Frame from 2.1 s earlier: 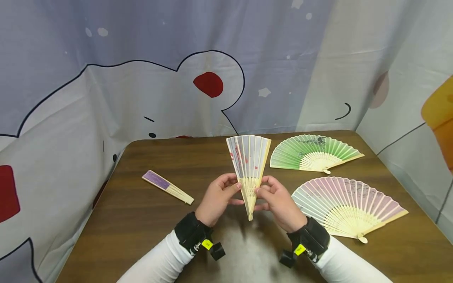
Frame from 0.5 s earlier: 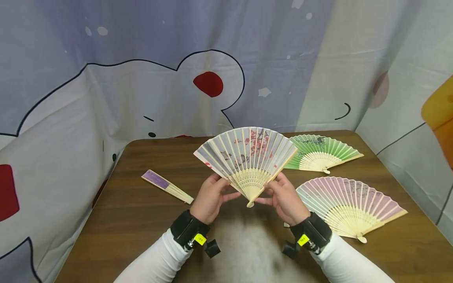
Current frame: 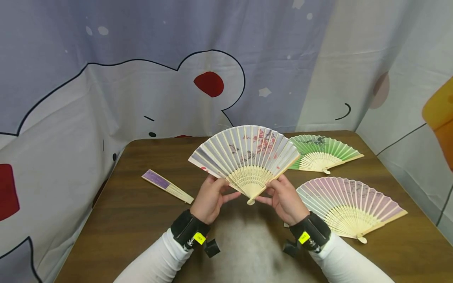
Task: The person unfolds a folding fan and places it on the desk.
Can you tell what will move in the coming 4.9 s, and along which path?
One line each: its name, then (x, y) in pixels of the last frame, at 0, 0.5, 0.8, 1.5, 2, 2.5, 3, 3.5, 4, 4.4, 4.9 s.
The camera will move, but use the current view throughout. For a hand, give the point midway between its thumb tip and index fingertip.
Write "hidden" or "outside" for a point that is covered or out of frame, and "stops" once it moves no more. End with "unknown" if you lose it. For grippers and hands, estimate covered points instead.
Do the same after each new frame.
white folding fan with red blossoms: (248, 159) (248, 156) (248, 154) (251, 151) (255, 149) (243, 150) (231, 150) (225, 156) stops
left hand: (228, 172) (226, 178) (227, 179) (228, 178) (211, 170) (191, 174) (190, 178) (184, 178) (184, 176) (182, 174) (182, 171)
right hand: (262, 174) (265, 173) (266, 173) (269, 172) (275, 168) (261, 166) (249, 161) (239, 161) stops

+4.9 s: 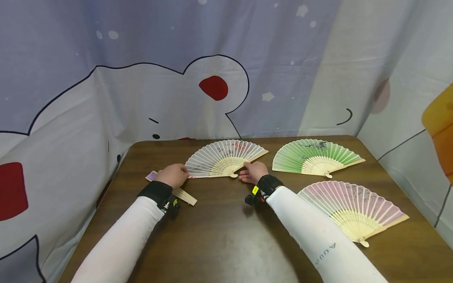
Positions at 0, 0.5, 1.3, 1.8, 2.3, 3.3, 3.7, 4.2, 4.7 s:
purple folding fan: (152, 177) (152, 177) (152, 177) (173, 189) (180, 191) (244, 177) (252, 182) stops
left hand: (186, 173) (172, 167) (166, 187) (171, 189) (177, 192) (239, 184) (249, 189) stops
right hand: (242, 164) (236, 169) (187, 184) (184, 190) (186, 198) (243, 190) (252, 197) stops

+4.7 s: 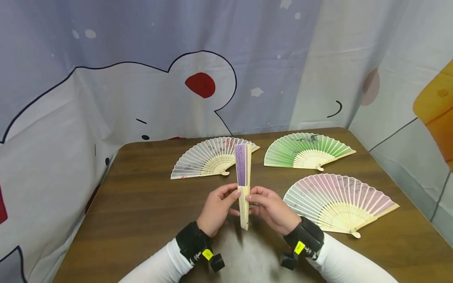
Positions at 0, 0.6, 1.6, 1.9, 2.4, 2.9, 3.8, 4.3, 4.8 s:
purple folding fan: (243, 183) (247, 184) (244, 176) (243, 174) (244, 170) (244, 165) (244, 158) (245, 155) (248, 151)
left hand: (239, 187) (239, 187) (230, 182) (228, 180) (226, 179) (223, 175) (217, 174) (219, 177) (220, 177)
right hand: (245, 197) (242, 194) (248, 189) (249, 186) (252, 183) (256, 180) (262, 174) (265, 174) (272, 172)

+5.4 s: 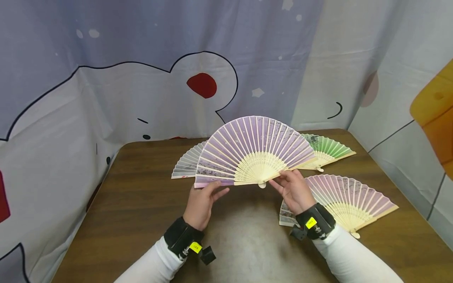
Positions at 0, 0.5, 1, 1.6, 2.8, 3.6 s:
purple folding fan: (255, 149) (251, 153) (238, 167) (222, 196) (207, 212) (207, 211)
left hand: (217, 173) (198, 179) (194, 201) (170, 224) (156, 237) (156, 236)
right hand: (279, 170) (276, 171) (266, 183) (251, 203) (252, 228) (252, 223)

